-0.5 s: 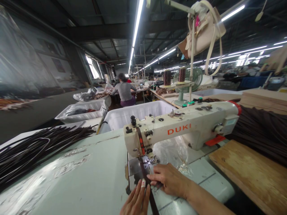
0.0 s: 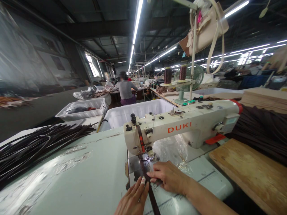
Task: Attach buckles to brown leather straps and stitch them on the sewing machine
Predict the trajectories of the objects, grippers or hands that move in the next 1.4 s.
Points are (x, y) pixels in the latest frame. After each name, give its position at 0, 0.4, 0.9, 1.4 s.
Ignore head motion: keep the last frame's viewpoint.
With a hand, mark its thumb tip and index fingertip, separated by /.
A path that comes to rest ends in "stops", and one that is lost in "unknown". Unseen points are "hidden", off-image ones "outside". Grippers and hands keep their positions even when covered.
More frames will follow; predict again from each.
brown leather strap with metal clasp: (148, 184) (146, 180) (143, 168) (141, 158)
left hand: (139, 199)/(151, 183) (146, 202)/(149, 182) (144, 176)/(147, 177) (138, 163)/(142, 162)

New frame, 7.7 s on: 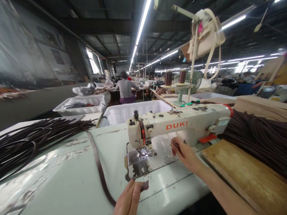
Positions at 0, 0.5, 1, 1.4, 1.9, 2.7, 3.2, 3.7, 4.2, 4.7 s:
long brown leather strap: hidden (79, 200) (75, 204) (72, 206) (70, 203) (84, 195) (92, 168) (101, 153) (115, 150) (122, 140)
metal swivel clasp buckle: (173, 145) (147, 180) (145, 183) (142, 191) (140, 198) (143, 202) (142, 180) (140, 164) stops
right hand: (171, 147)/(172, 150) (150, 182)/(150, 185) (147, 179)/(149, 189) (143, 192)/(148, 204) (141, 198)/(147, 208) (150, 205)/(149, 210) (143, 178)/(146, 184) (144, 167)/(140, 168) (143, 164)/(140, 164) (143, 165)/(143, 163)

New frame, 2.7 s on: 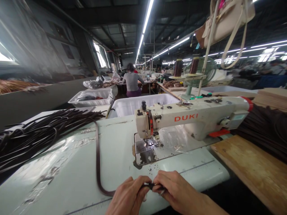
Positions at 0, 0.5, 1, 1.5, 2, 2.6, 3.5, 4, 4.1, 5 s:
long brown leather strap: (98, 173) (104, 152) (111, 140) (124, 138) (130, 130) (124, 116) (125, 117) (125, 116) (125, 116) (127, 116)
metal swivel clasp buckle: (150, 186) (149, 166) (147, 152) (146, 155) (147, 154) hidden hidden (147, 149) (147, 150) (149, 144)
left hand: (146, 186)/(151, 188) (147, 165)/(147, 169) (142, 151)/(144, 154) (141, 155)/(146, 152) (142, 155)/(146, 150) (144, 148)/(147, 144) (145, 147)/(148, 147) (143, 149)/(149, 143) (143, 149)/(149, 143) (142, 142)/(145, 144)
right hand: (157, 189)/(156, 193) (151, 165)/(153, 171) (150, 156)/(147, 157) (150, 153)/(147, 153) (150, 154)/(149, 153) (151, 151)/(149, 149) (154, 151)/(150, 149) (152, 147)/(152, 146) (153, 146)/(151, 144) (152, 153)/(150, 153)

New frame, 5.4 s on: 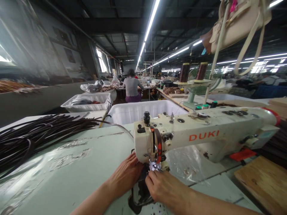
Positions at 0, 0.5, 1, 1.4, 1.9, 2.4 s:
long brown leather strap: (125, 129) (99, 160) (101, 158) (101, 158) (101, 157) (82, 176)
left hand: (142, 166)/(145, 169) (142, 171)/(145, 169) (141, 169)/(140, 169) (141, 168)/(141, 166) (141, 167)/(141, 166) (151, 192)/(151, 197)
right hand: (158, 186)/(152, 187) (158, 167)/(157, 166) (157, 165)/(158, 167) (158, 164)/(158, 167) (159, 166)/(159, 168) (152, 168)/(153, 161)

